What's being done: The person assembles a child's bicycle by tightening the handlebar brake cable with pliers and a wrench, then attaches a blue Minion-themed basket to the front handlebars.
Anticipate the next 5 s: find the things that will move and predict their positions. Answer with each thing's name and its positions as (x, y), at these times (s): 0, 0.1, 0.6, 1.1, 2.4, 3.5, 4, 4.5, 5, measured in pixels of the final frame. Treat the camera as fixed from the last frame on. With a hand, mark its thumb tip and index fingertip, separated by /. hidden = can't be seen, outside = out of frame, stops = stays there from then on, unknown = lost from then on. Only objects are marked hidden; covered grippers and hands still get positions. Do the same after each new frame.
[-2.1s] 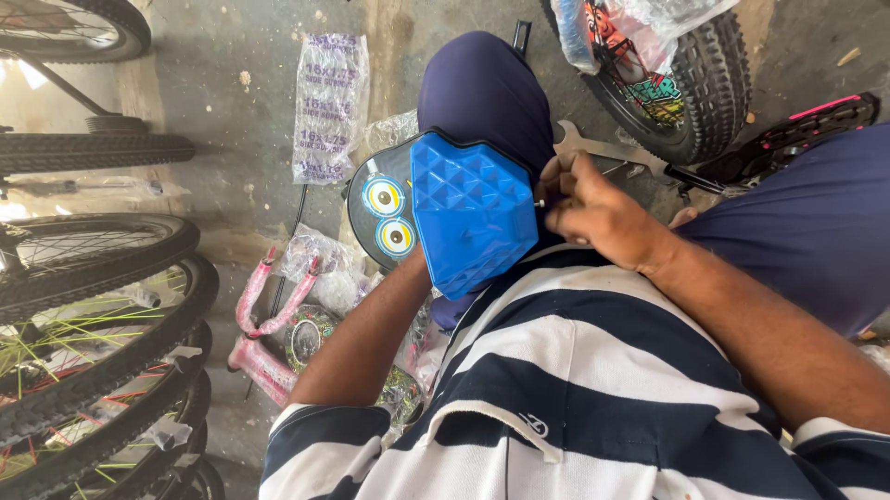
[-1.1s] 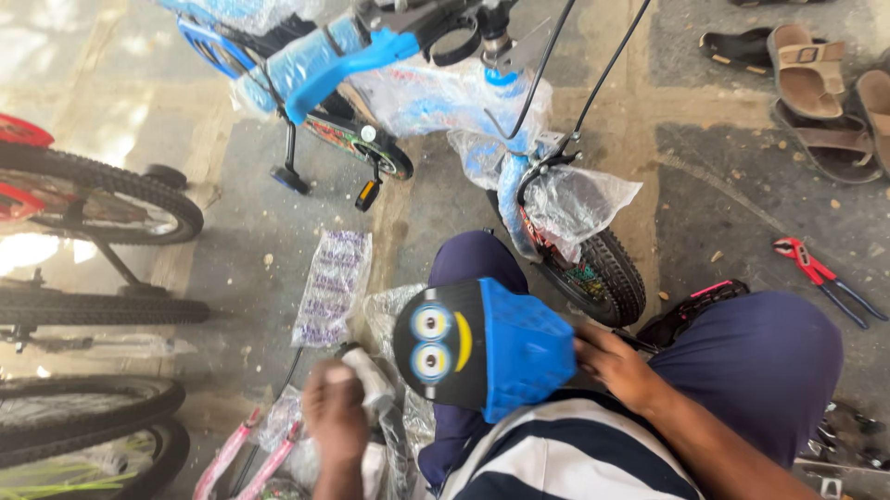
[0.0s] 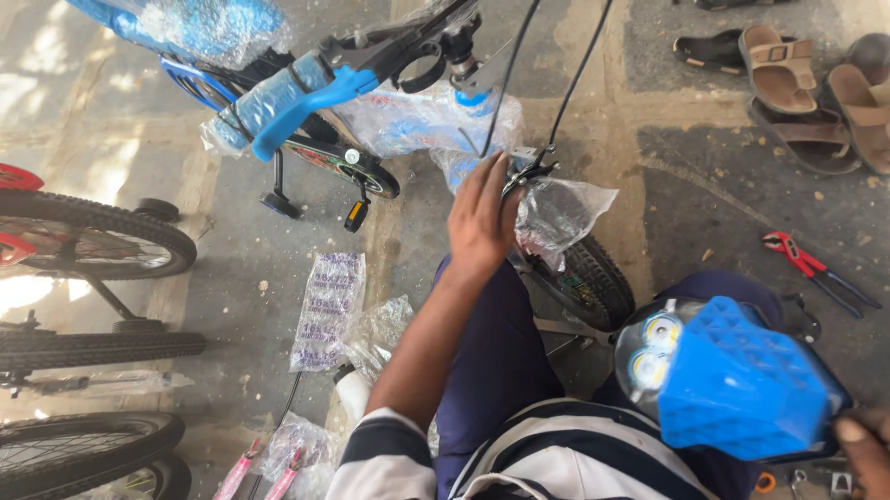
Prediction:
blue and black Minion basket: (726, 378) (719, 380) (709, 376) hidden (549, 114) (522, 36) (516, 37) (502, 55) (497, 60)
blue child's bicycle: (396, 118) (394, 124) (390, 130) (385, 128) (367, 110) stops
left hand: (505, 195)/(495, 168) (517, 179)/(512, 151) (546, 207)/(560, 173) (531, 187)/(510, 160) (464, 134)/(425, 115) (447, 120)/(428, 86) (536, 162)/(515, 130) (533, 164)/(532, 151) (515, 189)/(497, 170)
right hand: (831, 429)/(826, 425) (830, 428)/(824, 425) (807, 390)/(805, 394) unknown

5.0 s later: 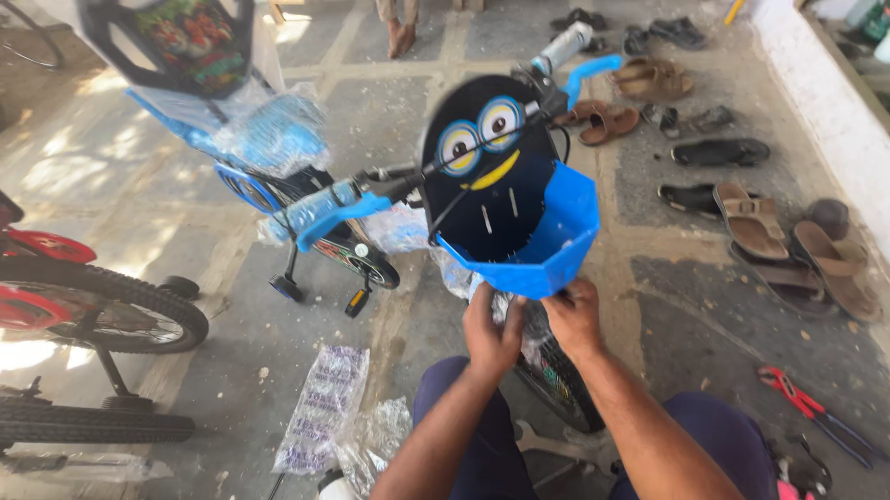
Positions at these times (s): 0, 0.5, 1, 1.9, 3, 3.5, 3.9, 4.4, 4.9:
blue and black Minion basket: (512, 194) (523, 197) (496, 198) (481, 212) (485, 210) (483, 212) (482, 210) (472, 213) (485, 208)
left hand: (518, 295)/(504, 278) (543, 250)/(546, 250) (530, 246)/(527, 251) (519, 264)/(512, 266) (521, 279)/(516, 271) (520, 280)/(515, 275) (517, 285)/(517, 275) (500, 274)/(511, 269) (507, 255)/(518, 257)
right hand: (535, 286)/(534, 287) (542, 284)/(540, 287) (534, 288)/(535, 291) (516, 302)/(520, 292) (521, 295)/(527, 300) (522, 298)/(528, 301) (520, 296)/(524, 296) (522, 305)/(525, 302) (537, 301)/(534, 294)

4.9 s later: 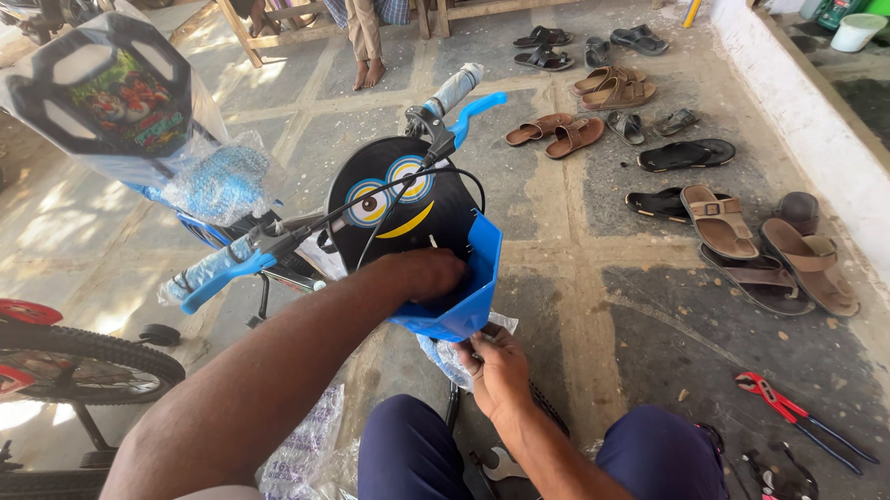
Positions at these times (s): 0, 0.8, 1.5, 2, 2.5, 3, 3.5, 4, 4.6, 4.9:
blue child's bicycle: (327, 257) (322, 269) (300, 278) stops
right hand: (477, 332)/(474, 325) (471, 324)/(477, 322) (465, 335)/(473, 323) (464, 321)/(464, 326) (456, 319)/(459, 335) (466, 315)/(452, 339) (461, 315)/(452, 335) (451, 320)/(450, 340) stops

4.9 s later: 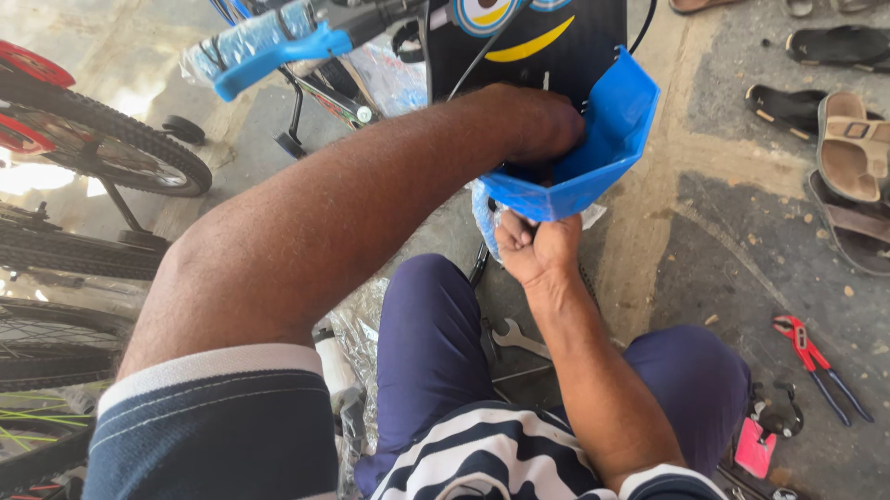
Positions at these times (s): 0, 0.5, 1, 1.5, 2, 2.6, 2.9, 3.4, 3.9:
blue and black Minion basket: (545, 89) (538, 88) (539, 82) (534, 80) (536, 79) (540, 67) (529, 63) hidden hidden
black socket wrench: hidden hidden hidden hidden hidden (535, 232) (508, 327) (578, 372) (581, 394)
right hand: (547, 183)/(542, 208) (549, 186)/(542, 208) (549, 181)/(544, 207) (551, 184)/(547, 207) (546, 185)/(548, 210) (539, 204)/(536, 221) (520, 322)/(510, 315) (580, 354)/(573, 355) (605, 394)/(601, 396)

